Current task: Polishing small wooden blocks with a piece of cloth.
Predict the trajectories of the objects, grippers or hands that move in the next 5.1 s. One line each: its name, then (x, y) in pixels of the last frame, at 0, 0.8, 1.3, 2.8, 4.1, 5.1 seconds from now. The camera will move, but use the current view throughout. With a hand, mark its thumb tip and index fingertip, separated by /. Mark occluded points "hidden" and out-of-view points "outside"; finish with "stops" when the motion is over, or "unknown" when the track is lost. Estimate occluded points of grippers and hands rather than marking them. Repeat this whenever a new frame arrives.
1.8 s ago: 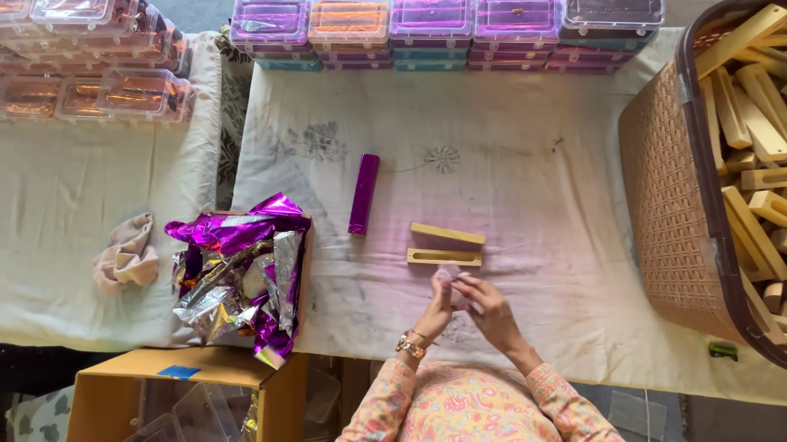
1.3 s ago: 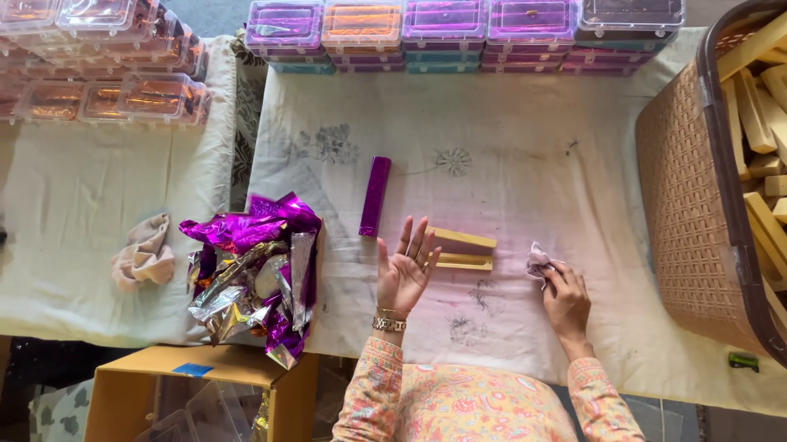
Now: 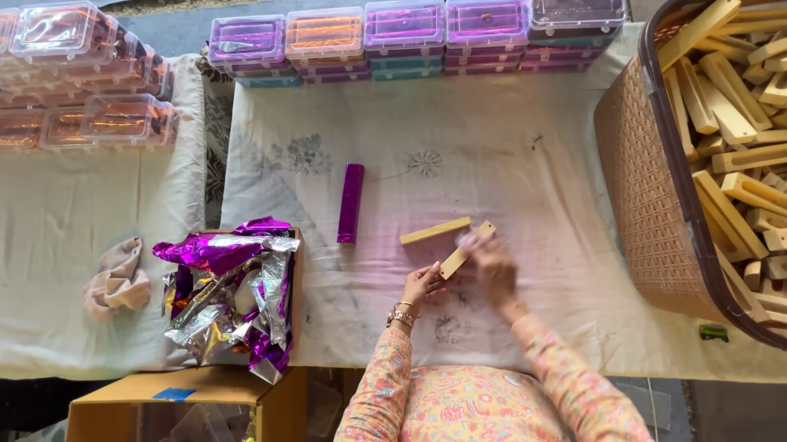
small white polishing cloth: (473, 243) (461, 251) (432, 270) (474, 233) stops
right hand: (478, 252)/(470, 244) (471, 266)/(460, 257) (445, 284)/(435, 274) (480, 239)/(472, 235) (479, 244)/(471, 235) (476, 246)/(466, 239)

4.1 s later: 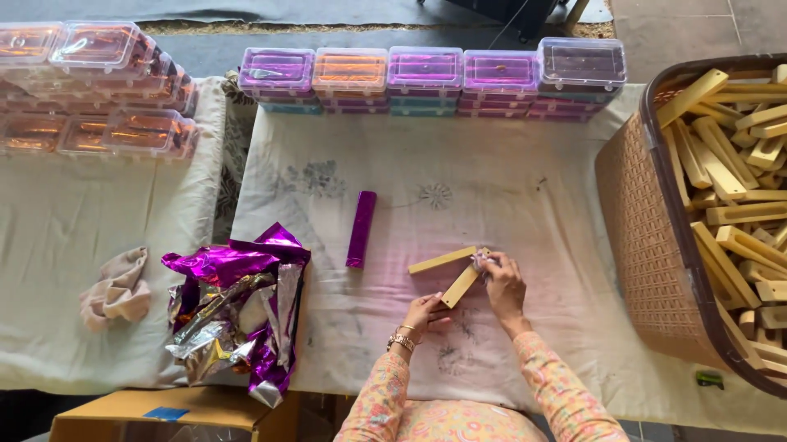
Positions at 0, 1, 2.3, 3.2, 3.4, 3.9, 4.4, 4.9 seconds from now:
small white polishing cloth: (482, 259) (480, 262) (481, 273) (453, 279) (472, 265) (481, 256) (467, 267) (451, 284)
right hand: (489, 271)/(481, 261) (486, 273)/(476, 265) (490, 285)/(484, 274) (465, 295)/(453, 279) (478, 281)/(472, 267) (481, 269)/(477, 258) (473, 283)/(468, 269) (461, 298)/(453, 285)

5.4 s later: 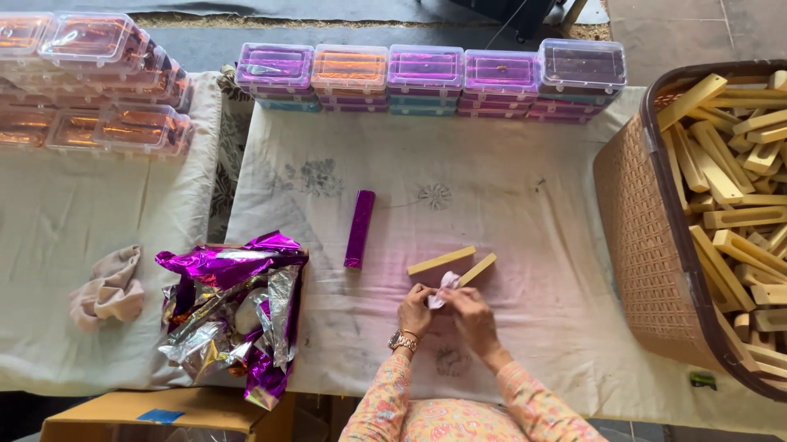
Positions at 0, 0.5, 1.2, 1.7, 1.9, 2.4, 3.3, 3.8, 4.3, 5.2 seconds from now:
small white polishing cloth: (443, 289) (444, 290) (444, 291) (444, 289) (460, 274) (445, 289) (471, 266) (446, 287) (513, 277) (465, 284)
right hand: (457, 310)/(440, 291) (456, 305)/(447, 291) (455, 308)/(441, 293) (456, 303)/(443, 289) (474, 293)/(458, 278) (455, 307)/(444, 291) (473, 286)/(464, 273) (456, 304)/(444, 289) (522, 282)/(514, 274) (474, 288)/(468, 280)

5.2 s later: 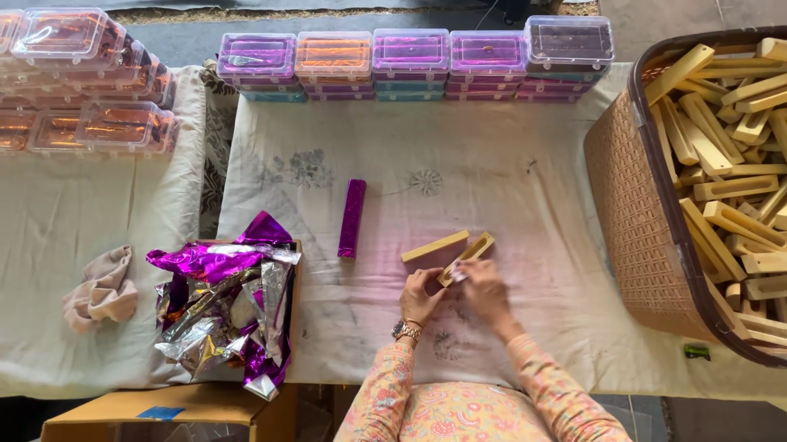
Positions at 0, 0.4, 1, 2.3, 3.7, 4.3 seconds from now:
small white polishing cloth: (459, 273) (476, 253) (481, 247) (468, 262) (448, 287) (478, 253)
right hand: (467, 276)/(461, 269) (482, 257)/(478, 253) (483, 253)/(483, 249) (477, 269)/(471, 257) (461, 289)/(448, 279) (481, 264)/(468, 252)

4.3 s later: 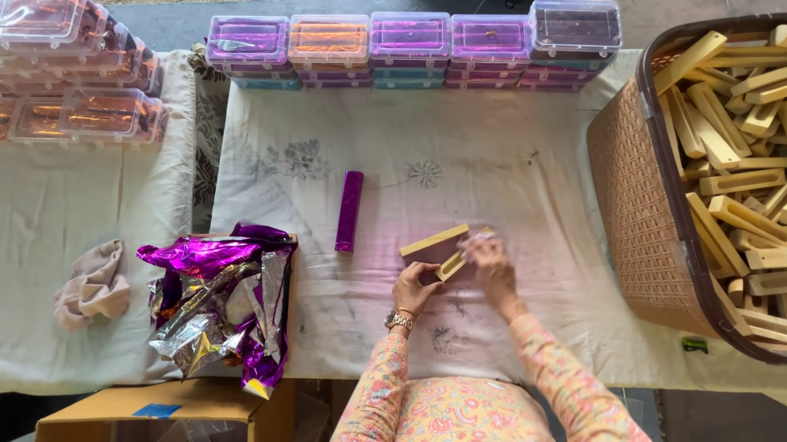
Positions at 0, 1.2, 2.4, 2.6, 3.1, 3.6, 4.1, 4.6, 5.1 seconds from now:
small white polishing cloth: (477, 243) (484, 233) (480, 237) (447, 274) (525, 250) (529, 262) (440, 270) (461, 251) (478, 237)
right hand: (481, 254)/(467, 242) (488, 245)/(476, 229) (488, 253)/(475, 232) (462, 291)/(447, 268) (532, 264)/(528, 240) (518, 260)/(526, 254) (459, 285)/(449, 268) (465, 266)/(456, 255) (480, 253)/(472, 244)

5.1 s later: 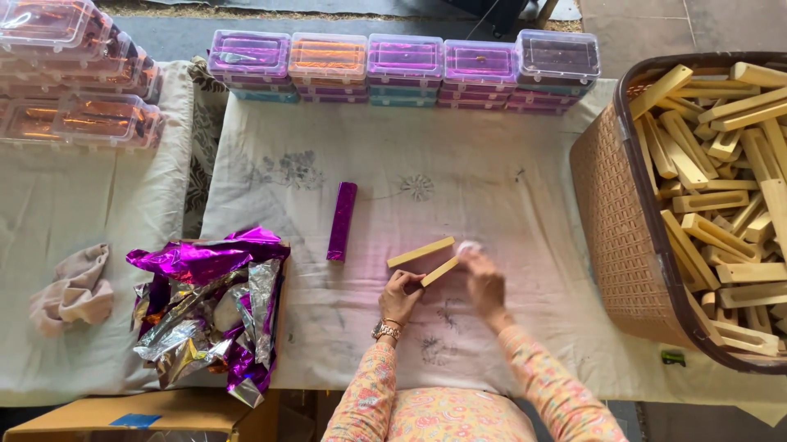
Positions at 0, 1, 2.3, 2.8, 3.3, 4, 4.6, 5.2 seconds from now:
small white polishing cloth: (467, 249) (469, 251) (474, 245) (465, 253) (433, 276) (441, 270) (456, 258) (461, 254)
right hand: (469, 264)/(461, 255) (471, 272)/(460, 254) (473, 261)/(466, 250) (473, 271)/(462, 256) (438, 293)/(430, 280) (444, 286)/(438, 271) (467, 277)/(451, 261) (470, 272)/(454, 257)

